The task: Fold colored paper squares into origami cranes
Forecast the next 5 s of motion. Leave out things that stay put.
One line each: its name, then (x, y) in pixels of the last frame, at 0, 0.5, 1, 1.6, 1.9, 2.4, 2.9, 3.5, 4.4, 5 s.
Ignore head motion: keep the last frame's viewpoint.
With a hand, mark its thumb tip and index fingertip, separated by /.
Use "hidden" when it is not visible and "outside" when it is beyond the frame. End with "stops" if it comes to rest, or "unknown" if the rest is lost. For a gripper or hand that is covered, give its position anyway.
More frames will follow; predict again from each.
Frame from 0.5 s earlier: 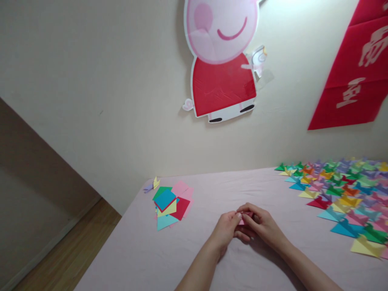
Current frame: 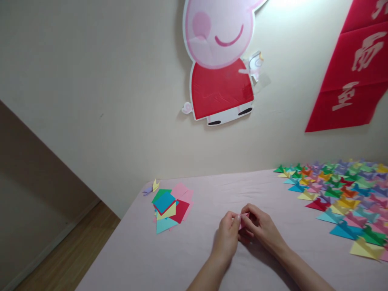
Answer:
pink origami paper crane: (242, 219) (243, 220) (242, 220) (241, 223) (240, 218) (243, 222) (245, 226) (245, 226) (243, 223) (243, 222)
left hand: (240, 215)/(242, 221) (241, 214)/(243, 221) (240, 213)/(243, 221) (240, 210)/(244, 221) (235, 235)/(240, 217) (239, 240)/(243, 222) (239, 238)/(244, 224) (224, 242)/(229, 229) (242, 227)/(242, 222) (241, 224)/(242, 223)
right hand: (241, 215)/(244, 221) (242, 211)/(245, 220) (245, 208)/(248, 219) (243, 212)/(243, 210) (242, 215)/(240, 217) (246, 217)/(244, 211) (250, 212)/(244, 209) (251, 215)/(245, 211) (254, 224)/(247, 227) (247, 220)/(247, 225)

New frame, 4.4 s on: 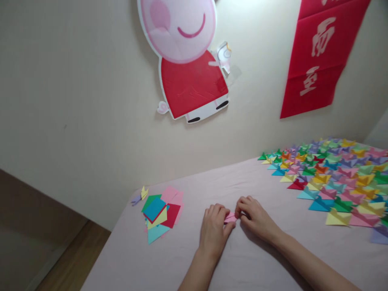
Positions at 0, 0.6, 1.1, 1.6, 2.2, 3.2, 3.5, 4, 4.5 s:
pink origami paper crane: (230, 217) (230, 217) (232, 217) (232, 218) (229, 211) (231, 218) (229, 213) (225, 206) (225, 206)
left hand: (232, 220)/(231, 216) (231, 218)/(232, 216) (229, 215)/(232, 216) (228, 214)/(230, 218) (225, 210)/(226, 216) (229, 214)/(229, 219) (227, 211)/(227, 217) (224, 207)/(225, 212) (228, 210)/(229, 210)
right hand: (243, 215)/(237, 219) (236, 213)/(236, 217) (236, 211)/(237, 217) (235, 211)/(236, 217) (234, 206)/(234, 205) (232, 210)/(235, 216) (233, 205)/(232, 209) (227, 208)/(226, 211) (229, 206)/(227, 212)

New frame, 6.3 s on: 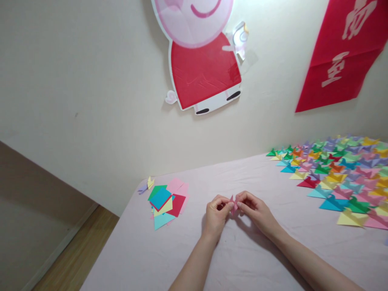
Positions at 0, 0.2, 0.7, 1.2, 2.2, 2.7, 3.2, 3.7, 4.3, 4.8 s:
pink origami paper crane: (234, 205) (233, 203) (233, 206) (233, 206) (235, 203) (224, 194) (223, 195) (226, 194) (231, 199) (235, 197)
left hand: (235, 202)/(235, 209) (235, 202)/(235, 208) (230, 200)/(230, 202) (232, 202)/(233, 204) (235, 203)/(235, 207) (220, 193)/(222, 201) (219, 194)/(221, 201) (223, 195)/(228, 200) (232, 198)/(233, 206) (236, 203)/(236, 207)
right hand: (235, 202)/(239, 207) (234, 202)/(236, 206) (234, 202)/(238, 211) (233, 205)/(235, 211) (235, 201)/(241, 211) (230, 210)/(229, 210) (234, 196)/(238, 209) (215, 197)/(214, 186) (232, 197)/(234, 203) (235, 195)/(237, 199)

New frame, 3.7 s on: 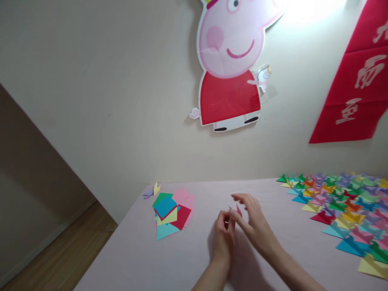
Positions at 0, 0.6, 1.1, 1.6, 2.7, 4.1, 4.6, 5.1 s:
pink origami paper crane: (236, 213) (241, 219) (245, 218) (249, 220) (246, 219) stops
left hand: (232, 214)/(237, 221) (243, 218)/(243, 228) (246, 225)/(245, 230) (238, 220)/(240, 221) (242, 221)/(243, 222) (238, 219)/(238, 225) stops
right hand: (227, 214)/(226, 202) (244, 217)/(243, 225) (246, 216)/(247, 221) (246, 217)/(250, 224) (244, 218)/(243, 220) (243, 220)/(241, 223) stops

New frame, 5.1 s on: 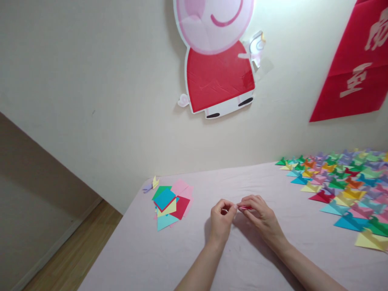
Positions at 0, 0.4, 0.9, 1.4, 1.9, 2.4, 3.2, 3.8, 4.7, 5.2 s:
right hand: (240, 207)/(238, 209) (241, 206)/(239, 209) (240, 206)/(240, 210) (240, 208)/(238, 211) (241, 208)/(239, 211) (240, 208)/(241, 213) (241, 206)/(241, 209) (242, 205)/(243, 210) (241, 204)/(241, 200) (241, 205)/(241, 199)

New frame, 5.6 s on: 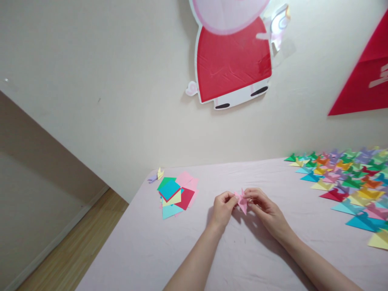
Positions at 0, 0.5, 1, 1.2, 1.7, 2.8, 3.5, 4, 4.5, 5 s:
left hand: (241, 195)/(237, 204) (243, 197)/(241, 206) (246, 200)/(244, 205) (245, 200)/(243, 202) (245, 200)/(240, 200) (252, 208)/(245, 213) (251, 207)/(244, 212) (251, 207)/(248, 215) (248, 203)/(247, 208) (246, 205)/(250, 206)
right hand: (248, 203)/(244, 200) (245, 200)/(248, 204) (246, 198)/(248, 192) (245, 197)/(246, 199) (245, 198)/(246, 200) (247, 199)/(248, 206) (248, 197)/(252, 208) (249, 195)/(252, 206) (254, 192)/(254, 200) (254, 193)/(248, 200)

